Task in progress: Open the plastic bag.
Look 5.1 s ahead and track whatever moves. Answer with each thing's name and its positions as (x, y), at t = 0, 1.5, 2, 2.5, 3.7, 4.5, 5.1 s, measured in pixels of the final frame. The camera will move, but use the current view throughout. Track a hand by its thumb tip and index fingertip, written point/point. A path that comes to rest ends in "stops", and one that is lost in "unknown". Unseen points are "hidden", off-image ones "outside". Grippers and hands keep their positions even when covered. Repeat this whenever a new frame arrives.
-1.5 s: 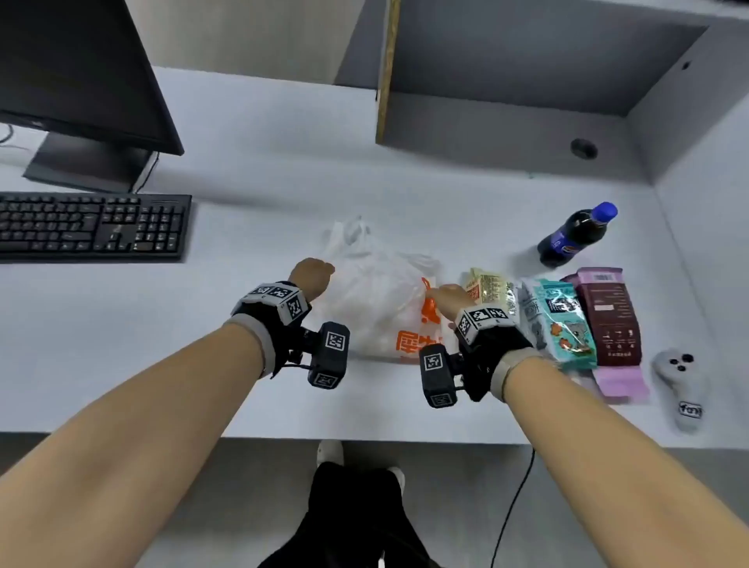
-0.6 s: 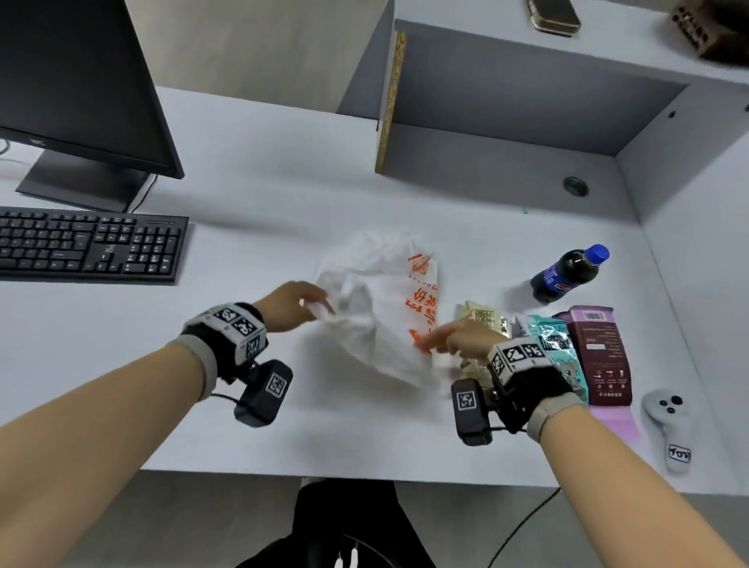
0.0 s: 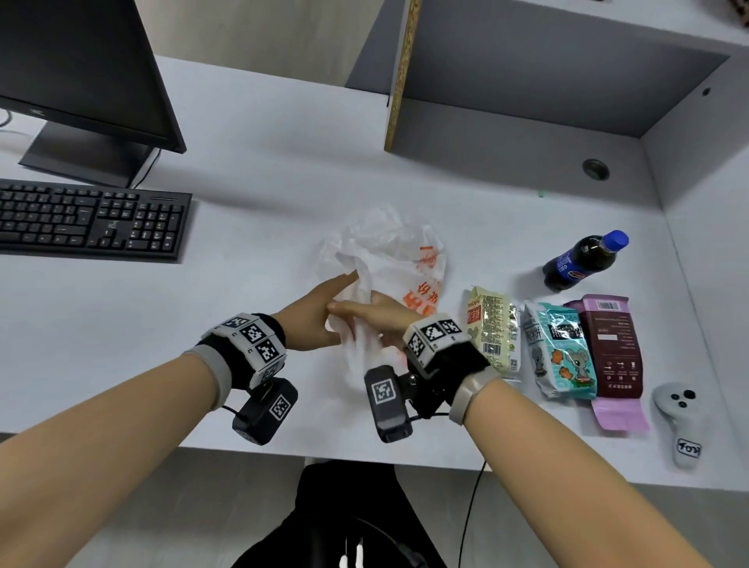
white plastic bag with orange print: (384, 281) (412, 295) (406, 296) (401, 305) (386, 312) (397, 354) (385, 331)
left hand: (352, 337)/(361, 282) (338, 231)/(346, 237) (307, 314)/(302, 299) (331, 264)/(325, 264) (315, 275)/(295, 284) (339, 289)/(335, 265) (306, 364)/(312, 347)
right hand: (326, 305)/(343, 308) (425, 298)/(458, 237) (517, 294)/(509, 281) (479, 305)/(498, 323) (455, 282)/(481, 269) (406, 392)/(406, 399) (447, 336)/(450, 325)

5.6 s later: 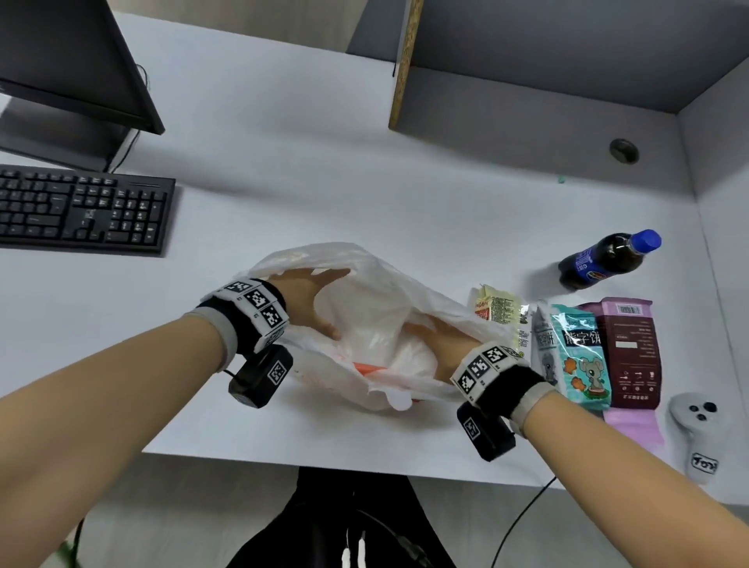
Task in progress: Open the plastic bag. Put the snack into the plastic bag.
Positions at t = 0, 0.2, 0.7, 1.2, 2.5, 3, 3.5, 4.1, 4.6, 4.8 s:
white plastic bag with orange print: (369, 328) (368, 327) (381, 327) (395, 314) (413, 307) (419, 306) (361, 334) (389, 327) (408, 320) (406, 312)
pale yellow snack packet: (501, 314) (501, 314) (502, 311) (555, 264) (393, 308) stops
teal snack packet: (575, 355) (575, 355) (575, 355) (575, 355) (571, 340) (556, 339) (406, 340) (480, 328) stops
maroon and pink Costa packet: (630, 363) (630, 363) (630, 363) (630, 363) (630, 363) (630, 363) (630, 363) (662, 367) (614, 351) (586, 343)
left hand: (342, 337)/(348, 269) (345, 320)/(349, 283) (314, 245)/(316, 231) (284, 277)/(273, 247) (316, 262)/(327, 253) (336, 254)/(342, 252) (321, 236)/(326, 241) (325, 256)/(319, 240) (359, 280)/(355, 256) (344, 274)/(346, 250)
right hand: (425, 375)/(409, 326) (402, 337)/(399, 320) (493, 324)/(529, 312) (553, 258)/(560, 242) (548, 355)/(587, 357) (550, 324)/(574, 326) (396, 284)/(385, 313) (592, 315)/(595, 315) (586, 365)/(644, 359) (582, 342)/(571, 343)

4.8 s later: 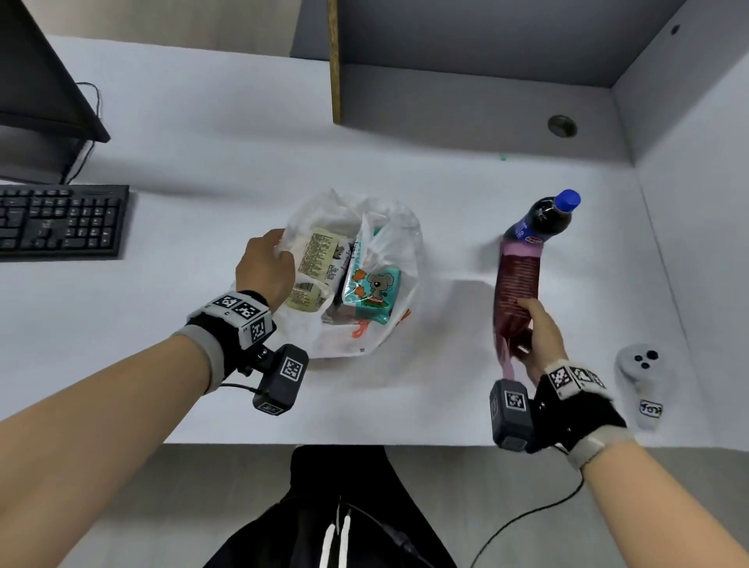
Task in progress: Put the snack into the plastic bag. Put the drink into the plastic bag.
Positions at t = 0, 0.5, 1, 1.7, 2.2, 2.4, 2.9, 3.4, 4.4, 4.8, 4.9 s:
white plastic bag with orange print: (349, 287) (290, 309) (326, 238) (372, 229) (367, 270) (375, 266) (367, 265) (329, 275) (315, 231) (295, 257) (298, 257)
pale yellow snack packet: (317, 269) (317, 269) (317, 269) (317, 269) (317, 269) (317, 269) (317, 269) (317, 269) (317, 269) (317, 269) (279, 242)
maroon and pink Costa packet: (516, 299) (317, 302) (276, 258) (306, 252) (309, 240) (309, 240) (309, 240) (309, 240) (309, 240) (263, 218) (265, 212)
Pepsi bottle with blue cap: (542, 220) (542, 220) (542, 220) (542, 220) (534, 223) (540, 224) (536, 179) (298, 205) (248, 221) stops
left hand: (282, 253)/(286, 233) (212, 252)/(227, 239) (243, 199)/(259, 200) (243, 260)/(250, 261) (277, 214)/(276, 219) (293, 218)/(301, 226) (254, 198)/(254, 207) (224, 191)/(225, 222) (205, 173)/(219, 198) (212, 187)/(216, 210) (218, 203)/(221, 212)
right hand: (515, 300)/(510, 304) (345, 255)/(335, 271) (269, 237)/(297, 240) (295, 223)/(338, 231) (555, 191)/(574, 192) (531, 209)/(578, 212) (552, 144)/(561, 142) (301, 170)/(310, 163) (241, 215)/(260, 211) (302, 236)/(314, 214) (333, 227)/(336, 218)

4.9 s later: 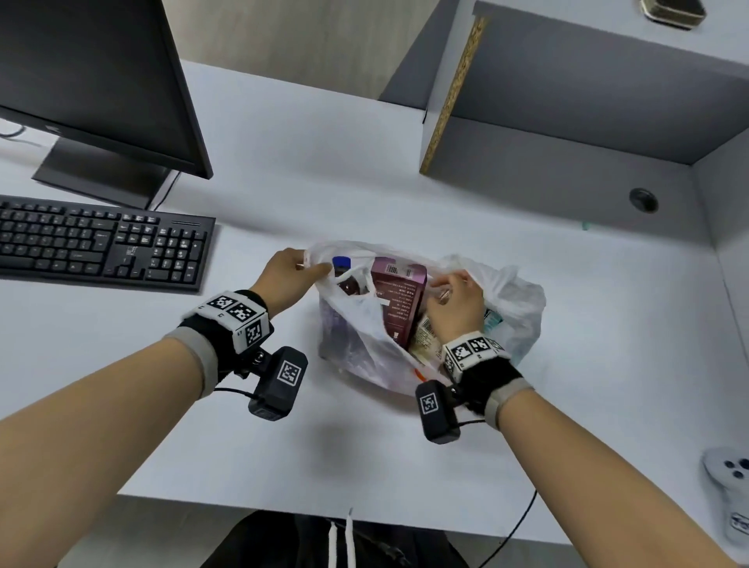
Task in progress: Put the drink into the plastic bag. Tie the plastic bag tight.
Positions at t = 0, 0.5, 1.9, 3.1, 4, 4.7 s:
white plastic bag with orange print: (404, 328) (411, 329) (447, 343) (426, 344) (460, 366) (470, 379)
pale yellow snack packet: (426, 337) (433, 309) (473, 324) stops
teal snack packet: (493, 319) (493, 319) (506, 324) (512, 334) stops
maroon and pink Costa packet: (397, 299) (397, 299) (397, 299) (410, 298) (445, 322) (445, 322)
left hand: (329, 263)/(329, 271) (334, 272)/(344, 269) (362, 267)/(353, 266) (348, 265)/(350, 262) (397, 277)/(410, 283) (384, 306)/(364, 311)
right hand: (432, 294)/(434, 284) (412, 325)/(426, 297) (485, 329)/(492, 340) (397, 328)/(397, 279) (498, 303)/(497, 283) (597, 372)/(602, 331)

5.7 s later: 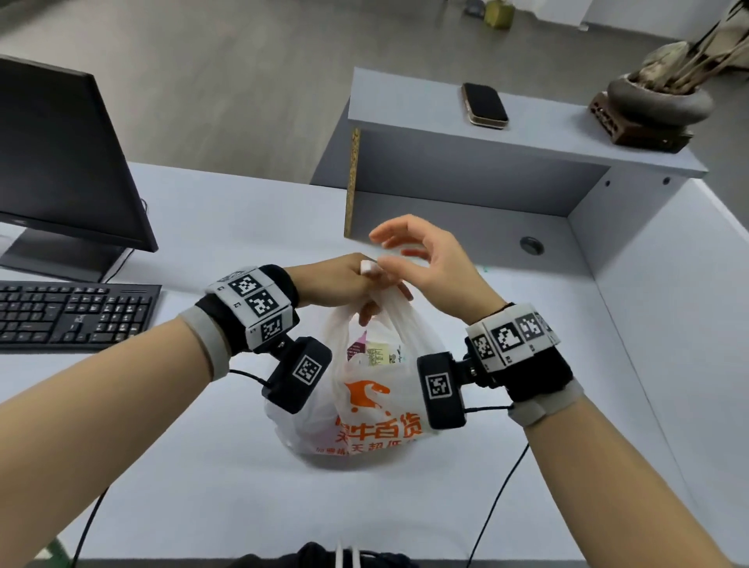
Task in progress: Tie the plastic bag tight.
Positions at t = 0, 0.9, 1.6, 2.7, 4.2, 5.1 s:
white plastic bag with orange print: (369, 386) (369, 390) (367, 387) (357, 384) stops
left hand: (398, 273)/(407, 307) (382, 301)/(388, 300) (371, 304)/(368, 306) (298, 334)/(305, 333) (315, 288)/(314, 303) (290, 335)/(284, 349)
right hand: (374, 258)/(371, 239) (384, 333)/(395, 329) (381, 274)/(364, 318) (435, 346)/(431, 344) (397, 327)/(402, 330) (439, 335)/(446, 351)

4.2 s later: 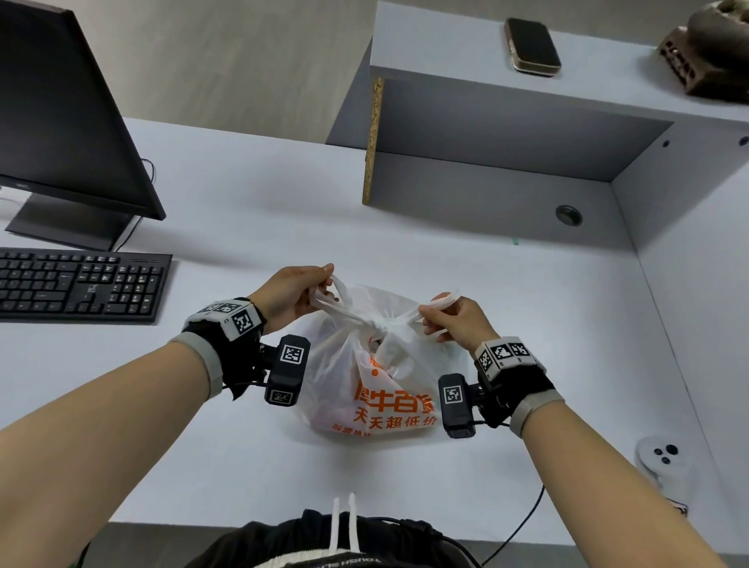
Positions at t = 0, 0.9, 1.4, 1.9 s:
white plastic bag with orange print: (374, 363) (376, 364) (375, 364) (375, 325)
left hand: (332, 265)/(330, 281) (305, 313)/(299, 328) (325, 333)/(317, 351) (323, 295)/(306, 298)
right hand: (420, 308)/(425, 311) (464, 316)/(472, 334) (433, 349)/(447, 356) (428, 314)/(452, 321)

